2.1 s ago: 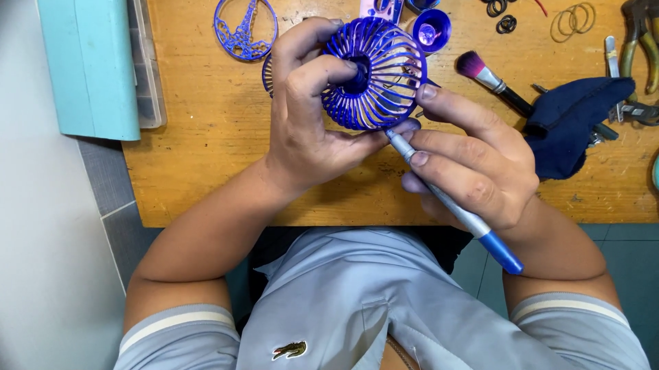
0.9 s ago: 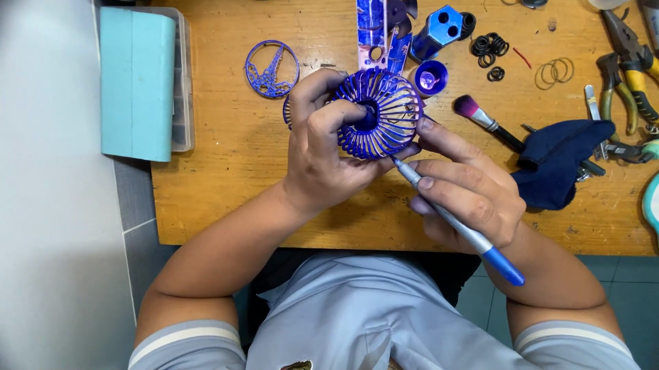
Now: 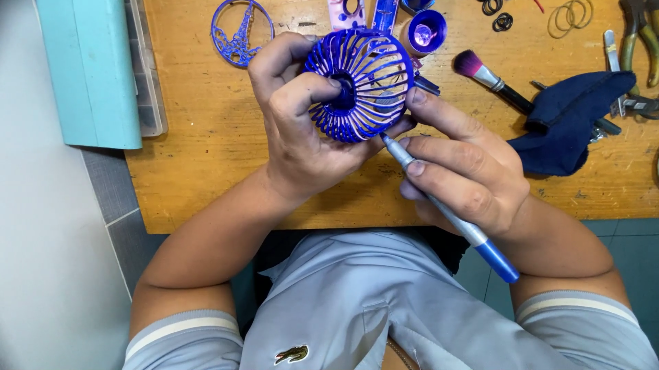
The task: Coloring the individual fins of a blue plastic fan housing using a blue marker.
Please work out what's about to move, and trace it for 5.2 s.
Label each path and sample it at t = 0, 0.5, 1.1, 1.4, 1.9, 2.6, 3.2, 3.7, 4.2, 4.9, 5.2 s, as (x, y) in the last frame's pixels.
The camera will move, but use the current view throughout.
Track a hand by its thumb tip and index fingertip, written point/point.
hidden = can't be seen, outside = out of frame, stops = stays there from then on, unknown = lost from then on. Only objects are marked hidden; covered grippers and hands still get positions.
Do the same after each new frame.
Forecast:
blue plastic fan housing: (360, 85) (360, 85) (360, 86) (361, 86) (359, 85) (358, 85) (357, 81) (357, 85) (383, 102) (373, 98) (381, 116)
blue marker with silver barrel: (448, 208) (446, 209) (446, 209) (448, 208) (440, 209) (437, 206) (441, 208) (450, 206) (510, 177) (500, 175) (543, 163)
left hand: (388, 128)/(326, 87) (399, 125)/(325, 87) (398, 126)/(327, 90) (401, 125)/(327, 88) (391, 128)/(328, 89) (378, 134)/(335, 88) (381, 132)/(334, 87) (382, 134)/(333, 88) (404, 167)/(366, 82) (375, 149)/(370, 72) (373, 170)/(376, 95)
right hand: (408, 191)/(416, 168) (407, 196)/(417, 179) (408, 196)/(419, 178) (411, 196)/(420, 179) (406, 196)/(413, 180) (407, 194)/(412, 176) (400, 190)/(409, 170) (409, 194)/(415, 170) (483, 176)/(493, 156) (472, 171)/(481, 150) (519, 164)/(539, 142)

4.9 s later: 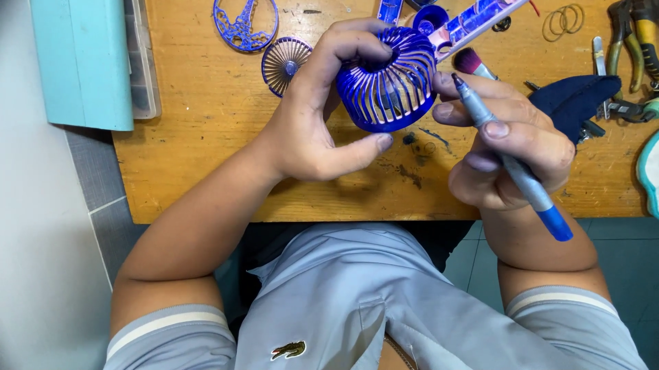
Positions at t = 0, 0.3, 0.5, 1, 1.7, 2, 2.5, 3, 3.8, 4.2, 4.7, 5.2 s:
blue plastic fan housing: (387, 80) (395, 99) (401, 110) (415, 115) (402, 91) (394, 100) (390, 94) stops
blue marker with silver barrel: (511, 157) (554, 145) (555, 147) (539, 124) (551, 95) (541, 89) (517, 174) (520, 168) (523, 173) (506, 175) (513, 172) (521, 164)
left hand: (384, 135)/(384, 54) (381, 155)/(390, 78) (388, 163)/(396, 108) (394, 181)/(413, 96) (409, 152)/(404, 60) (384, 101)/(395, 69) (407, 114)/(395, 58) (402, 107)/(394, 63) (396, 94)/(392, 64) (389, 88)/(393, 63) (380, 85)/(394, 68) (380, 86)/(395, 67)
right hand: (483, 154)/(493, 133) (529, 147)/(552, 124) (537, 156)/(556, 131) (512, 119)/(534, 93) (528, 77)/(540, 48) (513, 72)/(523, 43) (479, 168)/(490, 142) (477, 160)/(488, 129) (472, 158)/(474, 133) (454, 155)/(462, 129) (456, 149)/(464, 130) (464, 142)/(469, 124)

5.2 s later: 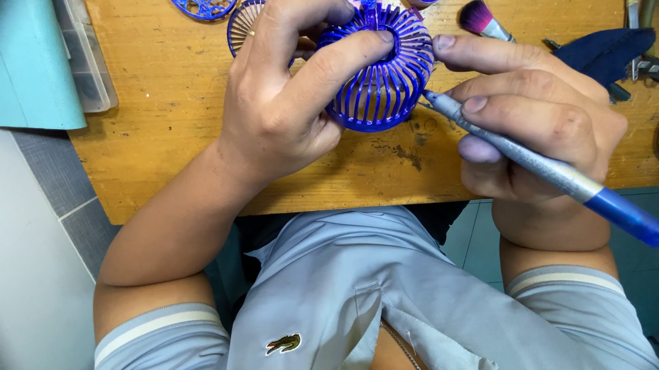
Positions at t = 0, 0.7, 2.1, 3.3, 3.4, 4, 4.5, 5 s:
blue marker with silver barrel: (543, 168) (553, 166) (562, 160) (559, 144) (556, 149) (559, 138) (557, 147) (558, 145)
left hand: (363, 62)/(381, 38) (366, 61)/(384, 39) (374, 73)/(390, 54) (372, 75)/(391, 57) (370, 74)/(390, 59) (379, 80)/(389, 58) stops
right hand: (470, 139)/(476, 112) (477, 137)/(485, 110) (478, 141)/(488, 108) (490, 135)/(493, 103) (478, 136)/(490, 104) (500, 136)/(494, 102) (492, 140)/(496, 103) (500, 139)/(495, 102)

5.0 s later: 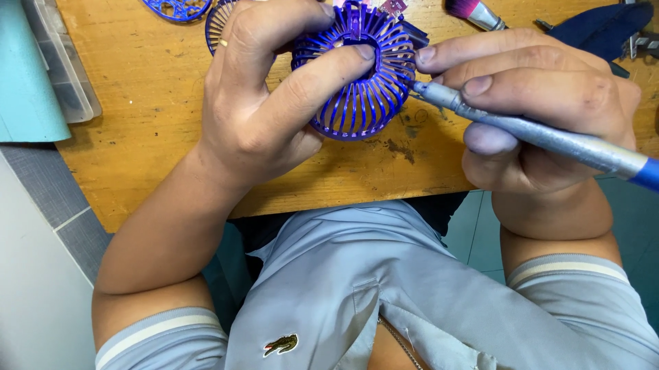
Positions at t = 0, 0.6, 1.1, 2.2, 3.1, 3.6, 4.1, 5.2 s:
blue marker with silver barrel: (542, 137) (562, 149) (559, 159) (545, 167) (542, 168) (559, 136) (544, 159) (559, 151)
left hand: (353, 74)/(364, 52) (358, 78)/(359, 50) (359, 76)/(356, 48) (354, 70)/(355, 46) (359, 69)/(350, 44) (361, 76)/(346, 43) (358, 72)/(351, 45) (352, 73)/(357, 50)
right hand: (480, 133)/(476, 93) (483, 144)/(482, 105) (480, 145)/(487, 109) (463, 145)/(472, 119) (461, 152)/(460, 125) (507, 143)/(494, 103) (468, 138)/(468, 112) (483, 136)/(483, 106)

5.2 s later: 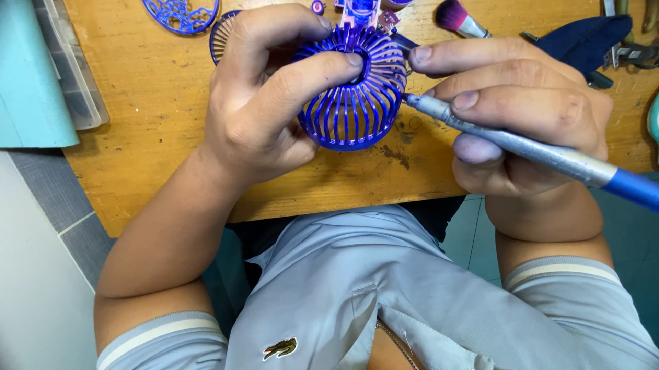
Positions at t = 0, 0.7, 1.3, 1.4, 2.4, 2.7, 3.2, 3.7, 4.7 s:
blue plastic fan housing: (350, 88) (352, 94) (354, 98) (354, 98) (353, 100) stops
blue marker with silver barrel: (535, 149) (553, 155) (545, 154) (544, 156) (544, 143) (537, 152) (536, 148) (535, 146) (539, 143)
left hand: (348, 80)/(352, 59) (359, 101)/(362, 76) (357, 100)/(365, 80) (361, 101)/(365, 80) (367, 107)/(361, 79) (366, 110)/(360, 82) (362, 110)/(358, 85) (360, 110)/(361, 88) (356, 110)/(358, 88)
right hand: (467, 136)/(467, 110) (472, 146)/(468, 113) (461, 141)/(462, 113) (457, 140)/(462, 113) (491, 145)/(482, 105) (468, 149)/(469, 114) (481, 151)/(475, 113) (472, 146)/(470, 112) (489, 147)/(482, 112)

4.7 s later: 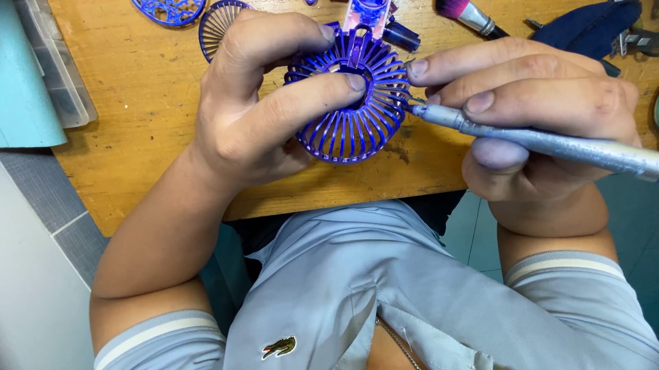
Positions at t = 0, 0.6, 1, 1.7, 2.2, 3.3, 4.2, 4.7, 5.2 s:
blue plastic fan housing: (348, 100) (347, 101) (345, 100) (347, 101) (349, 105) (348, 107) (349, 106) (347, 111) (344, 112)
blue marker with silver barrel: (546, 142) (539, 156) (537, 163) (539, 164) (548, 141) (541, 146) (587, 151) (587, 153) (581, 156)
left hand: (352, 107)/(353, 83) (356, 106)/(346, 71) (355, 107)/(345, 69) (356, 105)/(346, 72) (353, 112)/(352, 82) (361, 115)/(356, 84) (353, 112)/(350, 80) (343, 116)/(346, 78) (342, 106)/(341, 76)
right hand: (492, 146)/(484, 108) (476, 153)/(473, 119) (473, 158)/(474, 124) (474, 156)/(480, 121) (500, 146)/(498, 100) (481, 147)/(476, 108) (486, 142)/(474, 108) (487, 149)/(477, 110) (487, 157)/(470, 117)

